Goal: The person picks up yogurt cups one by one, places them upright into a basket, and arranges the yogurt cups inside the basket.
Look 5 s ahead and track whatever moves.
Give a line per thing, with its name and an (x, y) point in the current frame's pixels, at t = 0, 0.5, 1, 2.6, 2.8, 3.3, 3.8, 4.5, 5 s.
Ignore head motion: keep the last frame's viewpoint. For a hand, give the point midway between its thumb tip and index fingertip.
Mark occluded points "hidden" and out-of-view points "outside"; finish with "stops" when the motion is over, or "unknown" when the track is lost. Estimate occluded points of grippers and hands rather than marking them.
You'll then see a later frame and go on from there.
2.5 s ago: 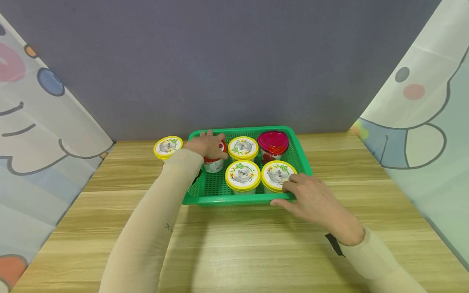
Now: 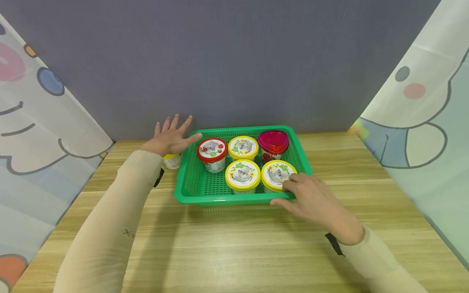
yogurt cup with yellow-rimmed lid: (171, 155) (171, 155) (171, 155) (170, 155) (169, 155) (165, 153) (163, 152) (166, 144) (172, 141)
left hand: (192, 123) (177, 126) (177, 136) (177, 142) (175, 142) (170, 141) (169, 140) (174, 131) (179, 127)

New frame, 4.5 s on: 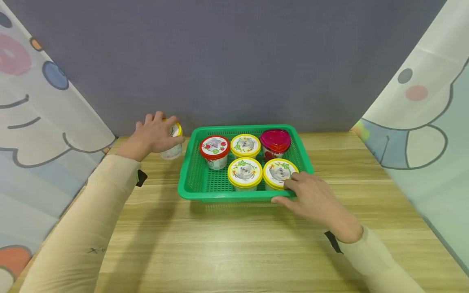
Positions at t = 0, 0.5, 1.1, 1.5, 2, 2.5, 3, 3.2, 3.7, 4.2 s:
yogurt cup with yellow-rimmed lid: (170, 141) (176, 137) (187, 137) (196, 141) (203, 150) (207, 160) (210, 171) (210, 173) stops
left hand: (177, 128) (183, 124) (196, 126) (206, 131) (215, 142) (220, 154) (222, 167) (224, 170) (226, 175) (226, 178)

